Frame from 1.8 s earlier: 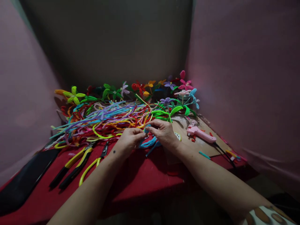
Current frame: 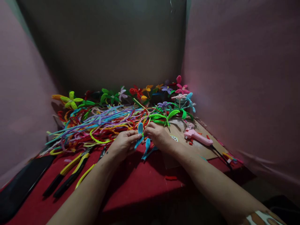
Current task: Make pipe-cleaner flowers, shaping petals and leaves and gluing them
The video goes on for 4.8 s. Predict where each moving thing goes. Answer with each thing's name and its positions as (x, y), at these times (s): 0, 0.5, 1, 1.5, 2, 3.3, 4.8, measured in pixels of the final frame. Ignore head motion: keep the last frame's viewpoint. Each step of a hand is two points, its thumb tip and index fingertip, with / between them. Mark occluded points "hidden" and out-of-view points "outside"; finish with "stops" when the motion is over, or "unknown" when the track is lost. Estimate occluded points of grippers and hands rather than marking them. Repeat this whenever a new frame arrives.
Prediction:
pink hot glue gun: (197, 136) (197, 136) (197, 136) (197, 136) (197, 136) (206, 138) (157, 118)
blue pipe-cleaner petal: (140, 129) (142, 130) (142, 130) (142, 130) (141, 131) (138, 128) (131, 123)
blue pipe-cleaner petal: hidden (145, 127) (148, 128) (147, 128) (147, 129) (147, 140) (147, 140)
left hand: (143, 135)/(143, 137) (146, 135)/(144, 136) (147, 135)/(146, 136) (147, 137)/(146, 138) (148, 138)/(146, 139) (142, 134)/(140, 133) (135, 127)/(135, 129)
right hand: (147, 135)/(143, 137) (147, 130)/(147, 125) (148, 132)/(146, 132) (147, 133)/(147, 135) (147, 134)/(147, 135) (181, 130)/(174, 124) (158, 120)/(157, 126)

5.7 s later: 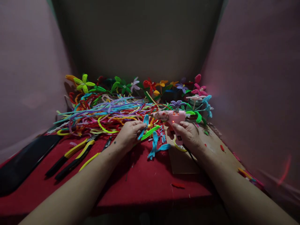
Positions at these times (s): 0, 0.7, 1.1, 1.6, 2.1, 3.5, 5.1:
right hand: (173, 124)/(171, 134) (172, 124)/(173, 135) (172, 126)/(171, 136) (172, 125)/(172, 136) (171, 126)/(172, 137) (170, 127)/(172, 138) (170, 129)/(173, 138)

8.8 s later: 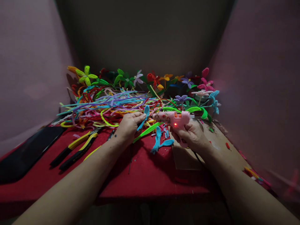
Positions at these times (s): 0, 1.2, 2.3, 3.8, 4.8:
pink hot glue gun: (177, 121) (180, 117) (182, 117) (179, 120) (178, 121)
right hand: (173, 129)/(178, 138) (176, 124)/(176, 134) (176, 124)/(176, 134) (175, 129)/(179, 138) (175, 130)/(180, 139)

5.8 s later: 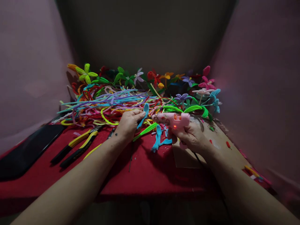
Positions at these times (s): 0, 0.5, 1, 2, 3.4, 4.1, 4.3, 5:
pink hot glue gun: (177, 122) (216, 135) (222, 143) (233, 151) stops
blue pipe-cleaner petal: (146, 110) (144, 109) (144, 109) (145, 111) (155, 117) stops
blue pipe-cleaner petal: (158, 131) (158, 131) (158, 131) (158, 132) (161, 117) (159, 117) (159, 117) (157, 116)
left hand: (148, 114)/(148, 118) (147, 113)/(146, 117) (147, 114)/(145, 118) (149, 115)/(146, 120) (157, 122)/(155, 125) stops
right hand: (173, 130)/(169, 134) (220, 141)/(214, 130) (230, 150)/(224, 142) (159, 127)/(161, 130) (162, 118)/(161, 121) (162, 118)/(160, 122) (161, 118)/(159, 122) (157, 117)/(155, 119)

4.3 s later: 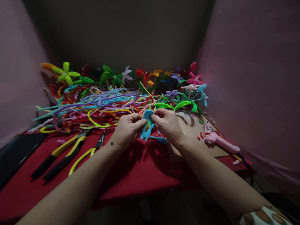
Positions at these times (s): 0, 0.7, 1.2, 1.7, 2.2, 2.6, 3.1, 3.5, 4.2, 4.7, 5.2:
blue pipe-cleaner petal: (150, 115) (148, 115) (148, 114) (148, 114) (147, 120) (147, 120) (148, 121) (147, 121) (148, 122) (149, 121) (150, 117)
left hand: (151, 121)/(148, 124) (150, 120)/(147, 124) (146, 120)/(144, 121) (147, 118)/(144, 117) (143, 116)/(143, 116) (142, 117)/(143, 117) (144, 119)/(145, 119) (142, 118)/(143, 118) (143, 119)/(145, 120) (142, 121)/(143, 121) (141, 123)/(145, 122)
right hand: (153, 116)/(151, 120) (149, 115)/(147, 117) (145, 122)/(146, 125) (147, 123)/(147, 126) (147, 127)/(148, 130) (147, 125)/(148, 132) (147, 127)/(147, 133) (149, 124)/(150, 133) (149, 127)/(152, 134) (151, 124)/(153, 133) (153, 122)/(149, 125)

